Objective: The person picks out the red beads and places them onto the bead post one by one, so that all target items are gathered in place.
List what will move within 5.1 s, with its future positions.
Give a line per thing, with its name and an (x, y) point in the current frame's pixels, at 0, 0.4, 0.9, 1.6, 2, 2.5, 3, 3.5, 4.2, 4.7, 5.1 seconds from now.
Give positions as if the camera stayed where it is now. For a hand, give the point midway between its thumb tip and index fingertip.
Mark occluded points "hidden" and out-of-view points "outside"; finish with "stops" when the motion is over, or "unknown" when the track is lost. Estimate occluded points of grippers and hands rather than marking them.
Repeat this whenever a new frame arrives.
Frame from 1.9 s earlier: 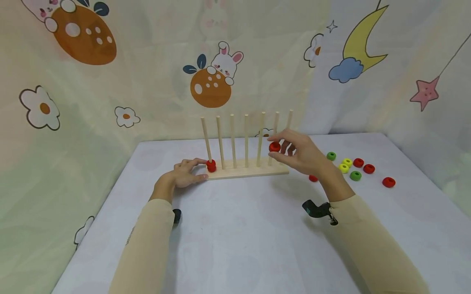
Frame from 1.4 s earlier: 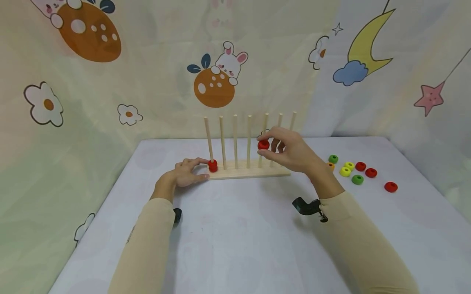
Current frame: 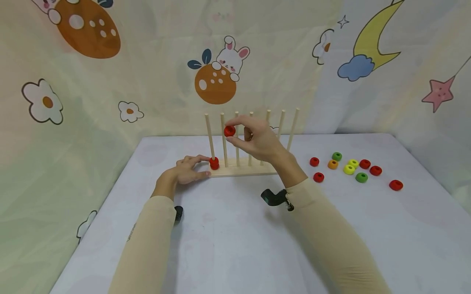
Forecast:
red bead: (230, 131) (221, 129) (210, 119) (207, 114) (213, 156) stops
right hand: (228, 133) (220, 132) (207, 120) (204, 111) (204, 111) (218, 124) (242, 133) (259, 144) (277, 155) (290, 159) (301, 163)

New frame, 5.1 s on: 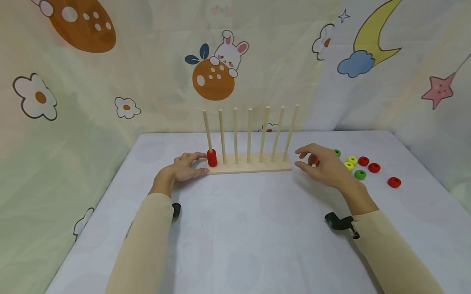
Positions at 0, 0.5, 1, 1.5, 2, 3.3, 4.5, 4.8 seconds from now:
red bead: (317, 174) (317, 174) (317, 174) (317, 174) (313, 175) (301, 162) (269, 149) (258, 144)
right hand: (299, 160) (309, 165) (313, 171) (315, 176) (314, 177) (299, 164) (267, 152) (257, 148)

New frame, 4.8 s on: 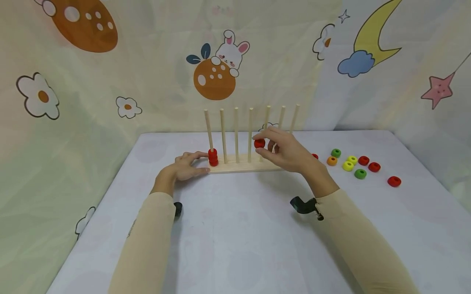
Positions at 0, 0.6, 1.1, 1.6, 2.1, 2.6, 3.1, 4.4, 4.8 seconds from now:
red bead: (259, 143) (244, 140) (228, 138) (212, 124) (207, 108) (209, 129) (212, 148) stops
right hand: (258, 147) (242, 142) (226, 141) (210, 126) (204, 109) (201, 109) (208, 115) (255, 132) (275, 136)

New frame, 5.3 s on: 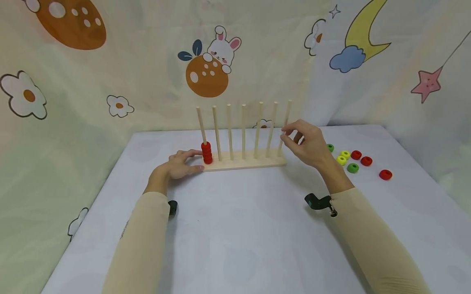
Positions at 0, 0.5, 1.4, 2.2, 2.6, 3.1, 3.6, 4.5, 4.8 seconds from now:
red bead: (305, 154) (305, 154) (305, 154) (305, 154) (305, 155) (305, 150) (299, 145) (281, 141) (276, 140)
right hand: (285, 134) (293, 139) (302, 145) (300, 153) (305, 155) (303, 149) (299, 148) (282, 143) (277, 143)

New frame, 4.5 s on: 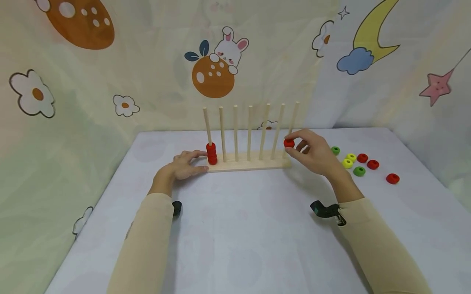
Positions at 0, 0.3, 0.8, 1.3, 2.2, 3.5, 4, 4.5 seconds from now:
red bead: (289, 143) (284, 142) (274, 139) (266, 138) (242, 125) (207, 110) (204, 106) hidden
right hand: (288, 145) (284, 144) (273, 142) (265, 140) (240, 128) (206, 111) (203, 106) (203, 108)

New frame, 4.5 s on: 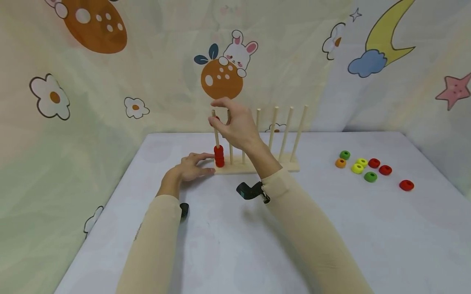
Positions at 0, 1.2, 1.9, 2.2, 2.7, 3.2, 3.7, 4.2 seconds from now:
right hand: (211, 111) (265, 140) (307, 144) (320, 146) (346, 149) (373, 158) (394, 167) (410, 176)

